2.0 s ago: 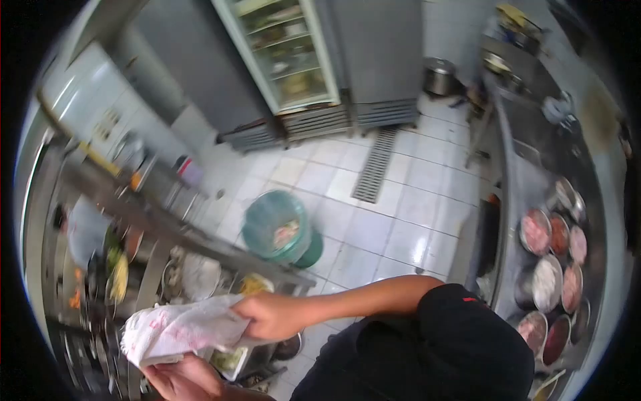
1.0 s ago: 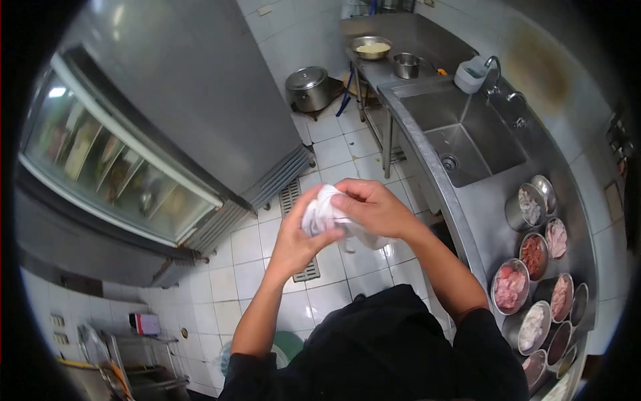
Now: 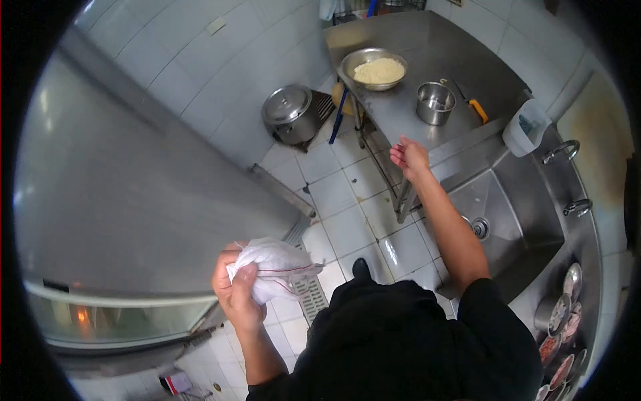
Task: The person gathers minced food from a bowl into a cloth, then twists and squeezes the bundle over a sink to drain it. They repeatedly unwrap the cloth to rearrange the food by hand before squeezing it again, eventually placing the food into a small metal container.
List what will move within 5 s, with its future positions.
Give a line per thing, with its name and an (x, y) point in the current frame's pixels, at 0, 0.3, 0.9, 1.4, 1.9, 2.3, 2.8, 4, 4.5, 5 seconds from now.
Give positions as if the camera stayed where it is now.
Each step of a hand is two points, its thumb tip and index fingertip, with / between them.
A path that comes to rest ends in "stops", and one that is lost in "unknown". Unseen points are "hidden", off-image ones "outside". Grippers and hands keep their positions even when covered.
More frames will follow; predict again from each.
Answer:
white cloth with red stripe: (272, 269) (252, 152) (263, 61) (259, 45) (258, 44) (291, 64) (355, 106) (349, 106) stops
wide steel bowl of minced food: (374, 69) (374, 69) (374, 69) (379, 72) (350, 54) stops
left hand: (249, 268)/(248, 260) (223, 131)/(226, 129) (225, 43)/(231, 45) (245, 33)/(252, 33) (242, 25)/(250, 24) (247, 23)/(251, 22) (308, 63)/(308, 64) (346, 38)/(342, 33) (347, 33)/(352, 38) (346, 27)/(354, 33)
right hand: (402, 138)/(399, 140) (431, 110)/(427, 116) (409, 78)/(413, 87) (401, 82)/(405, 86) (296, 89)/(300, 81) (345, 69)/(346, 71) (399, 83)/(409, 82) (353, 42)/(370, 43) (351, 39)/(357, 44) (351, 32)/(359, 35)

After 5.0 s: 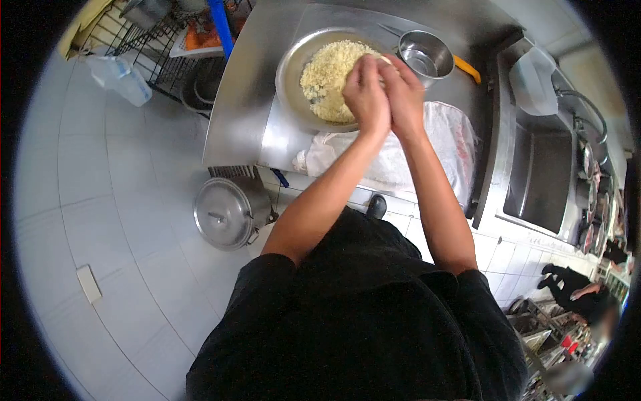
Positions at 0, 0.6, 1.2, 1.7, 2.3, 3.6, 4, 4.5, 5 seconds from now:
white cloth with red stripe: (401, 152) (401, 152) (401, 152) (401, 152) (401, 152) (405, 166) stops
portion of pale yellow minced food: (383, 80) (409, 147) (408, 158) stops
left hand: (367, 61)/(378, 61) (399, 144)/(389, 135) (347, 114)/(333, 96) (351, 94)/(345, 84) (431, 154)/(431, 138) (391, 147)/(396, 130) (397, 142)/(401, 136) (390, 153)/(395, 148) (380, 180)/(388, 175)
right hand: (382, 66)/(382, 59) (428, 131)/(425, 128) (353, 104)/(355, 89) (349, 88)/(346, 81) (437, 150)/(436, 135) (452, 139)/(451, 132) (463, 159)/(464, 154) (460, 178)/(460, 172) (438, 208)/(436, 199)

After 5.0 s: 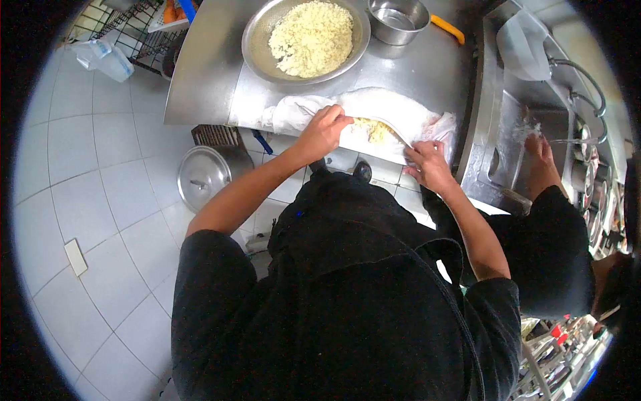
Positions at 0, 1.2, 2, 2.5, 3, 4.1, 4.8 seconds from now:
white cloth with red stripe: (376, 118) (380, 117) (390, 119) (387, 112) (382, 112) (383, 111) (396, 108)
left hand: (341, 130)/(350, 125) (342, 91)/(343, 88) (354, 107)/(343, 104) (358, 95)/(350, 96) (344, 97)/(341, 95) (338, 121)/(355, 122) (364, 96)/(373, 87)
right hand: (413, 165)/(409, 154) (431, 122)/(430, 110) (438, 114)/(438, 102) (421, 142)/(424, 125) (436, 111)/(433, 109) (429, 122)/(426, 109) (437, 113)/(433, 113)

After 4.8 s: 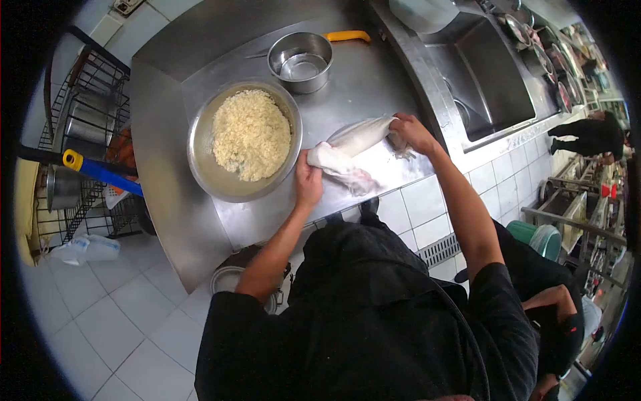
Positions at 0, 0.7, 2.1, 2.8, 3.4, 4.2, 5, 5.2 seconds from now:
white cloth with red stripe: (356, 148) (467, 94) (494, 84) (496, 103) (511, 92) (507, 54) (514, 80) (512, 86)
left hand: (323, 164)/(324, 150) (423, 69)/(430, 69) (501, 84)/(502, 87) (506, 112)/(514, 108) (518, 101)/(518, 79) (515, 44)/(507, 42) (510, 67)/(509, 71) (511, 75)/(505, 79)
right hand: (392, 126)/(388, 127) (515, 93)/(503, 73) (495, 65)/(491, 65) (497, 83)/(488, 81) (495, 77)/(484, 78) (509, 50)/(501, 45) (530, 107)/(530, 96) (527, 110)/(528, 106)

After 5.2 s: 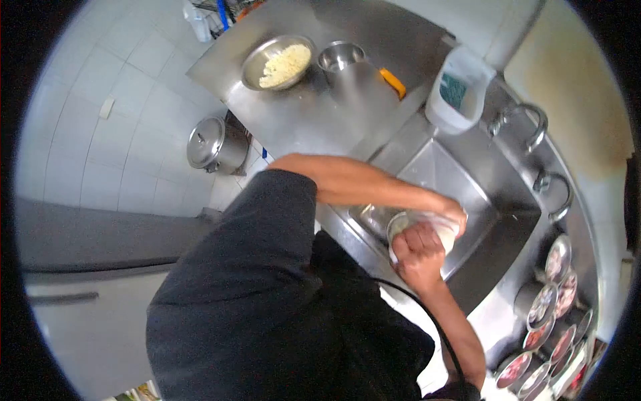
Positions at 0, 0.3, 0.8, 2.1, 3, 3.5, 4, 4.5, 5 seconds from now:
white cloth with red stripe: (433, 229) (422, 230) (432, 220) (442, 259) (488, 248) (474, 206) (458, 224) (455, 211) (454, 215)
left hand: (459, 237)/(452, 235) (438, 233)/(432, 227) (448, 220)/(442, 226) (435, 261)/(461, 265) (485, 259)/(505, 247) (479, 170)/(487, 190) (469, 220)/(466, 230) (454, 214)/(449, 207) (464, 195)/(467, 213)
right hand: (398, 249)/(402, 243) (376, 235)/(378, 233) (434, 217)/(434, 207) (470, 230)/(460, 219) (502, 241)/(502, 217) (466, 216)/(486, 204) (412, 248)/(422, 237) (406, 226)/(409, 221) (485, 196)/(481, 189)

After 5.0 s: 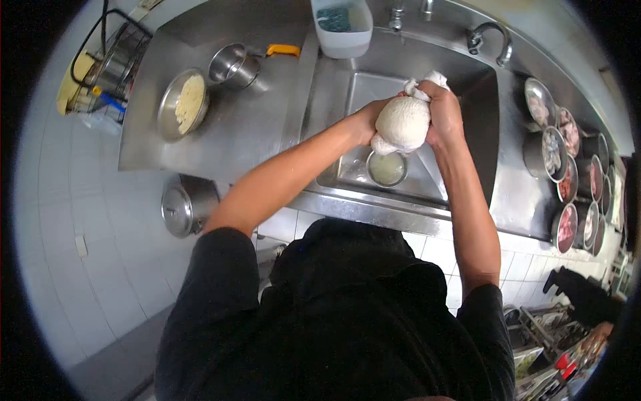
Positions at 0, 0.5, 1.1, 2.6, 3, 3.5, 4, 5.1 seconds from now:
white cloth with red stripe: (404, 122) (409, 134) (344, 182) (382, 147) (410, 70) (400, 82) (423, 103) (369, 144)
left hand: (401, 97)/(416, 112) (369, 141)/(387, 128) (333, 201)/(355, 224) (381, 180)/(408, 186) (402, 43)/(374, 35) (401, 22)/(424, 31) (448, 82)/(449, 95) (393, 122)/(403, 131)
right hand: (419, 85)/(411, 81) (434, 116)/(421, 106) (363, 136)/(347, 140) (384, 98)/(374, 98) (458, 58)/(468, 44) (426, 62)/(412, 50) (365, 153)/(361, 148) (361, 121)/(353, 109)

